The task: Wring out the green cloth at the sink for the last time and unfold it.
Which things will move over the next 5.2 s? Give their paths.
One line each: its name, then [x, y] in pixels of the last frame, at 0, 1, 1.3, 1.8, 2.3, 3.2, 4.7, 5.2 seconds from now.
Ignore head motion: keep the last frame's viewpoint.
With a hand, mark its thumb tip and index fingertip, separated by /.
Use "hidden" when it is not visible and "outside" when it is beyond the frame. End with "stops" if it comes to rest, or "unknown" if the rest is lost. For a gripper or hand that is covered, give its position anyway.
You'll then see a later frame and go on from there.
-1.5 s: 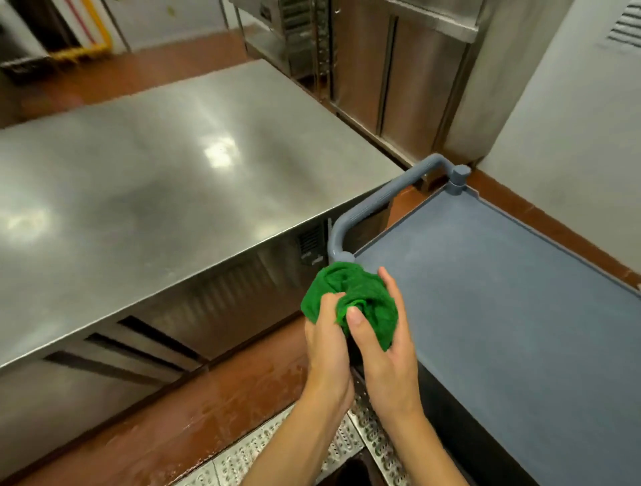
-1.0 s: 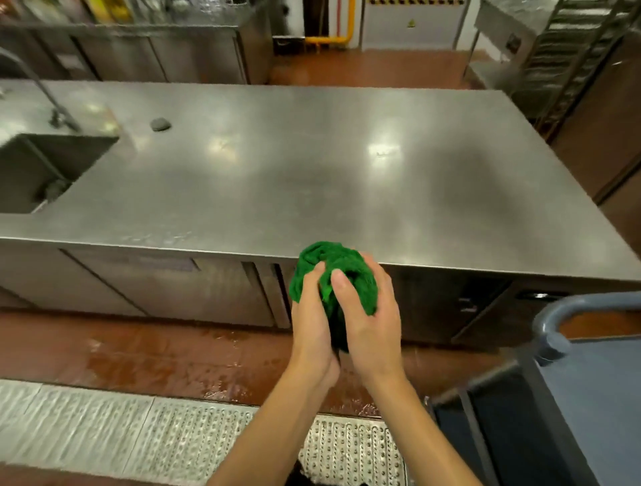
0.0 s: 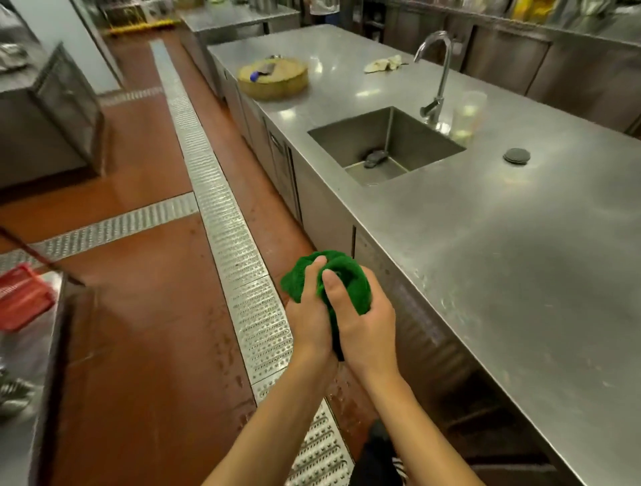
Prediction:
green cloth: [330, 284] [331, 160] [337, 125] [356, 91] [371, 79] [386, 104] [389, 97] [384, 110]
left hand: [330, 259]/[335, 269] [319, 146]/[327, 154] [324, 112]/[335, 121] [339, 63]/[342, 82] [377, 31]/[375, 52] [379, 93]/[389, 88] [385, 116]/[392, 105] [387, 115]/[393, 111]
right hand: [326, 274]/[330, 263] [339, 139]/[337, 146] [346, 102]/[347, 104] [348, 73]/[367, 72] [365, 95]/[375, 100] [387, 108]/[392, 113] [385, 96]/[395, 77] [404, 110]/[404, 83]

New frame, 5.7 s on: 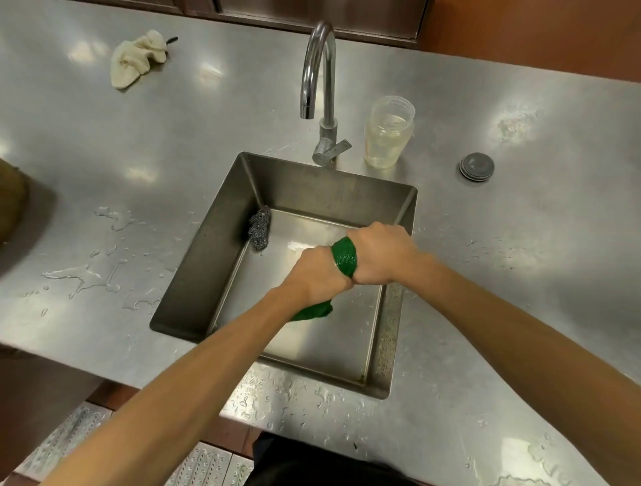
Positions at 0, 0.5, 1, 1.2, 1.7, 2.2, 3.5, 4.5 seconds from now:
green cloth: [340, 263] [315, 253] [324, 246] [333, 244] [343, 232] [340, 228] [395, 299] [612, 352]
left hand: [349, 281]/[341, 273] [296, 218]/[336, 233] [324, 226]/[333, 230] [334, 228]/[329, 229] [342, 208]/[351, 197] [344, 205]/[353, 196] [383, 291]/[378, 258] [614, 388]/[571, 287]
right hand: [349, 269]/[350, 247] [335, 253]/[343, 230] [342, 276]/[337, 215] [346, 259]/[353, 219] [329, 270]/[335, 258] [329, 264]/[319, 254] [397, 285]/[403, 272] outside

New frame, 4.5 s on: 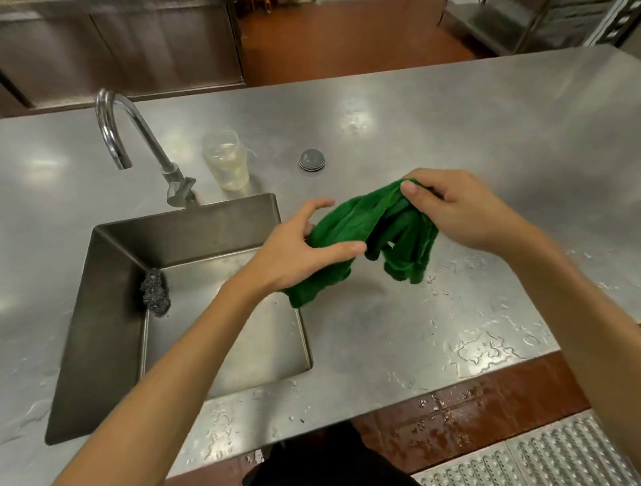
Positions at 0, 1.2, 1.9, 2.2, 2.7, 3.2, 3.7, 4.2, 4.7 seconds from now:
green cloth: [369, 230] [411, 267] [397, 253] [384, 252] [390, 264] [384, 225] [391, 285] [381, 311] [370, 311]
left hand: [365, 248]/[340, 205] [422, 225]/[416, 229] [314, 221]/[322, 216] [338, 198]/[331, 203] [323, 160]/[315, 193] [290, 164]/[281, 197] [296, 268]/[295, 286] [314, 276]/[317, 285] [316, 318]/[289, 308]
right hand: [403, 184]/[404, 207] [431, 261]/[411, 270] [462, 224]/[481, 217] [459, 246]/[443, 221] [441, 229]/[431, 218] [470, 163]/[466, 151] [493, 301]/[483, 294] [433, 287]/[433, 287] [415, 334]/[416, 320]

